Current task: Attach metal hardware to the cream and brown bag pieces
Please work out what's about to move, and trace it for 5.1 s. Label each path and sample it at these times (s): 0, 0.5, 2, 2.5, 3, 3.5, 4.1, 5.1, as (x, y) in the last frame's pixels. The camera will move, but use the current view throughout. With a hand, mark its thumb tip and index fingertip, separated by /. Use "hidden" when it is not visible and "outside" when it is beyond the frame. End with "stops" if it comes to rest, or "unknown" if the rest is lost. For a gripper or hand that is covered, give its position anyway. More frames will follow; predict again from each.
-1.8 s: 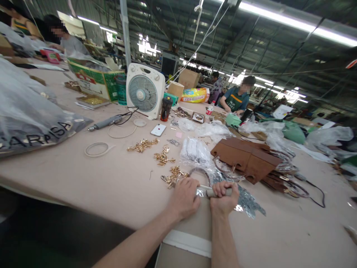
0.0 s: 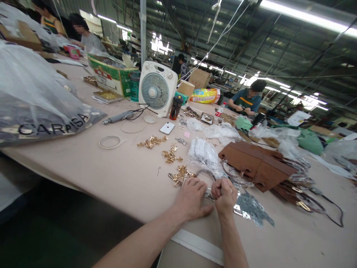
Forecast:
cream bag panel with handle: (201, 229) (201, 229) (199, 228) (198, 229) (199, 229) (201, 230) (199, 231) (202, 239)
grey cylindrical pressing tool: (219, 191) (222, 195) (212, 186) (206, 188) (208, 191) (213, 193) (224, 212) (221, 211)
left hand: (214, 208)/(210, 191) (213, 207)/(211, 189) (210, 206)/(207, 190) (206, 200)/(207, 190) (208, 205)/(206, 193) (209, 206)/(207, 193) (190, 180)/(192, 172) (186, 196)/(192, 192)
right hand: (224, 179)/(220, 189) (234, 184)/(227, 188) (222, 169)/(216, 176) (207, 175)/(204, 185) (212, 177)/(210, 189) (220, 182)/(216, 194) (239, 203)/(229, 206) (230, 192)/(223, 197)

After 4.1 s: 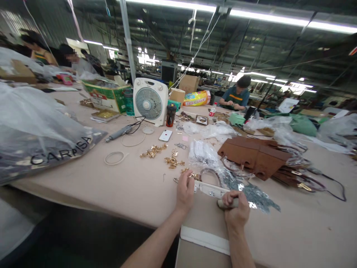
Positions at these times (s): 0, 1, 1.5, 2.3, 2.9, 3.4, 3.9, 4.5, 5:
cream bag panel with handle: (209, 225) (213, 232) (216, 231) (216, 229) stops
grey cylindrical pressing tool: (228, 203) (224, 204) (205, 201) (200, 198) (194, 190) (201, 186) (200, 188) (199, 190) (202, 189)
left hand: (193, 180)/(194, 173) (193, 196)/(197, 191) (193, 195)/(197, 191) (193, 194)/(198, 191) (198, 203)/(198, 192) (201, 205)/(199, 190) (200, 204)/(199, 192) (200, 211)/(198, 191) (201, 210)/(197, 191)
right hand: (240, 193)/(232, 197) (229, 184)/(225, 190) (221, 190)/(212, 197) (210, 188)/(204, 195) (203, 174)/(199, 181) (215, 170)/(208, 176) unknown

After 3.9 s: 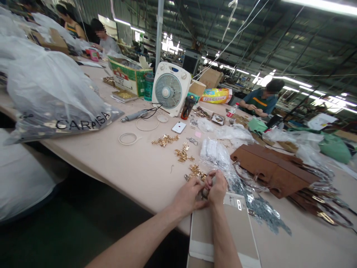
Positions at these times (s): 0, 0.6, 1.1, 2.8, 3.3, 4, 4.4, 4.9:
cream bag panel with handle: (222, 233) (221, 233) (221, 234) (227, 240) (222, 241) (226, 236) (223, 227) (221, 227)
grey cylindrical pressing tool: (214, 189) (214, 192) (220, 192) hidden (316, 266) stops
pile of gold metal hardware: (197, 172) (197, 172) (197, 172) (197, 172) (199, 175) (187, 155) (185, 161) (185, 159)
left hand: (207, 205)/(208, 193) (206, 212)/(207, 191) (206, 210)/(206, 191) (205, 210)/(212, 195) (199, 187)/(209, 177) (191, 163)/(192, 163) (179, 157)/(184, 157) (184, 171)/(188, 169)

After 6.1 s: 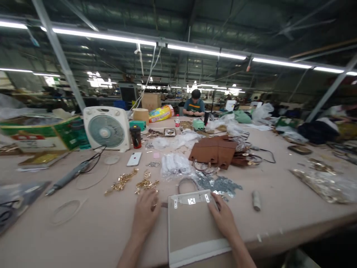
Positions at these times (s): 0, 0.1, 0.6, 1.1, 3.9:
cream bag panel with handle: (195, 229) (193, 228) (184, 226) (191, 229) (186, 238)
left hand: (159, 199)/(159, 193) (159, 200)/(161, 195) (154, 196)/(156, 194) (176, 196)/(179, 192) (219, 216)/(221, 215)
right hand: (211, 203)/(211, 193) (209, 202)/(209, 192) (204, 202)/(205, 192) (209, 199)/(210, 194) (232, 201)/(229, 197)

